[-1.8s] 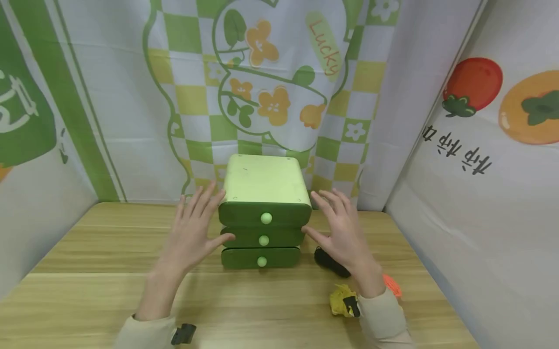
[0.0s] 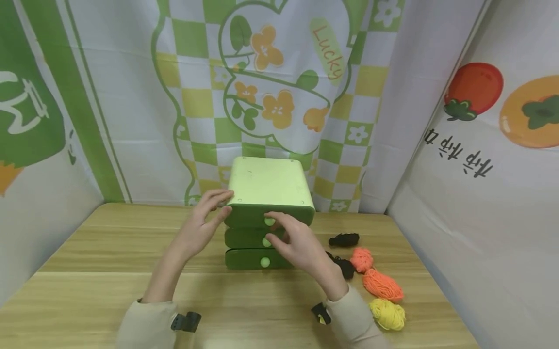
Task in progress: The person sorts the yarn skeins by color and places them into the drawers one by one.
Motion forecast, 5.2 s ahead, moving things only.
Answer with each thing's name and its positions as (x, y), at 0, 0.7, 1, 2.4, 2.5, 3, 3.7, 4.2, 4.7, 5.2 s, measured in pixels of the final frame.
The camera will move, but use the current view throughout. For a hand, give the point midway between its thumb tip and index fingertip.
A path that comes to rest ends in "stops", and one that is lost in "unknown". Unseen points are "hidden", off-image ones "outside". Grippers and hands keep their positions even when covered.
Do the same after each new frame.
green top drawer with round knob: (268, 217) (270, 221) (269, 223) (270, 229) (270, 230) (270, 234) stops
right hand: (258, 224) (259, 230) (260, 233) (261, 242) (261, 243) (261, 251) (262, 255) (273, 254) (288, 258) (301, 263)

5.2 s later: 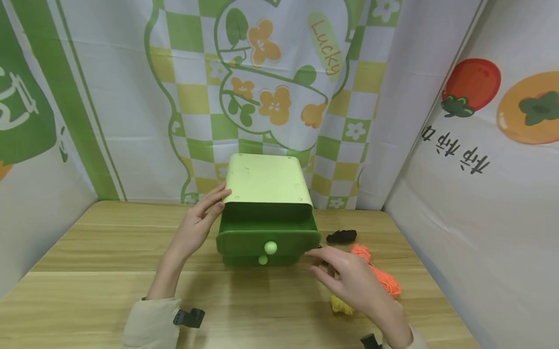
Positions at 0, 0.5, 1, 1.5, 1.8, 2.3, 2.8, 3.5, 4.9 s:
right hand: (299, 261) (310, 270) (318, 271) (323, 277) (324, 280) (325, 285) (328, 294) (328, 297) (325, 292)

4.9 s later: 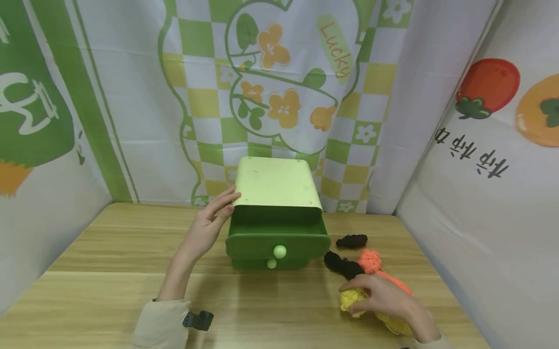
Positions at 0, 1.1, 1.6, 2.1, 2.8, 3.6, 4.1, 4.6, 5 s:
small yellow yarn skein: (354, 301) (348, 284) (341, 276) (335, 268) (320, 256) (307, 229) (302, 221) (297, 218) (296, 219)
right hand: (335, 297) (328, 281) (323, 275) (317, 269) (303, 257) (292, 231) (287, 221) (283, 217) (282, 218)

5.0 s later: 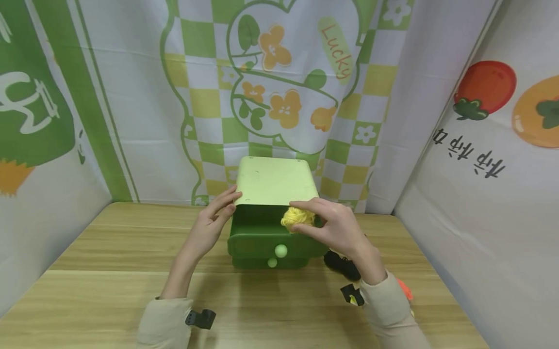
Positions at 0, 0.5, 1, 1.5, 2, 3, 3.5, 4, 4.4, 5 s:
small yellow yarn skein: (298, 218) (290, 231) stops
right hand: (284, 218) (284, 217) (290, 217) (304, 217) (316, 223) (344, 246) (360, 257) (364, 272) (370, 281) (377, 294)

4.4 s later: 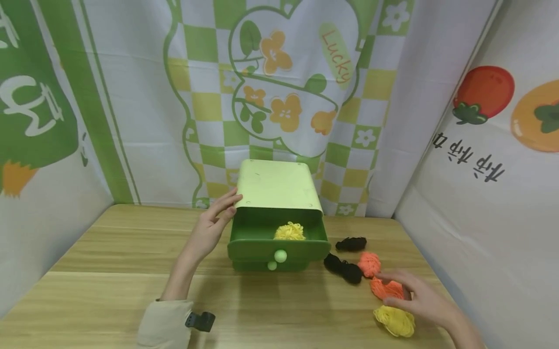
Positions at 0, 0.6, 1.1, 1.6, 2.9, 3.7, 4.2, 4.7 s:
plump yellow yarn skein: (395, 321) (395, 321) (395, 321) (395, 320) (395, 320) (392, 310) (384, 295) (372, 278)
right hand: (370, 284) (377, 297) (380, 302) (379, 311) (382, 313) (380, 302) (371, 288) (362, 271)

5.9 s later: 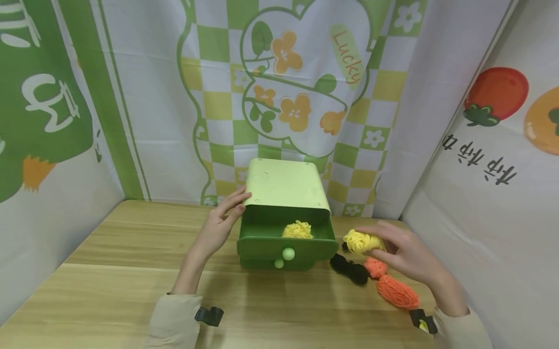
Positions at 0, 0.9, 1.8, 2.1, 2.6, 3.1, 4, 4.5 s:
plump yellow yarn skein: (363, 242) (336, 227) (297, 218) (286, 221) (279, 222) (274, 230) stops
right hand: (351, 242) (325, 225) (287, 218) (276, 219) (267, 220) (272, 218) (286, 234) (285, 250)

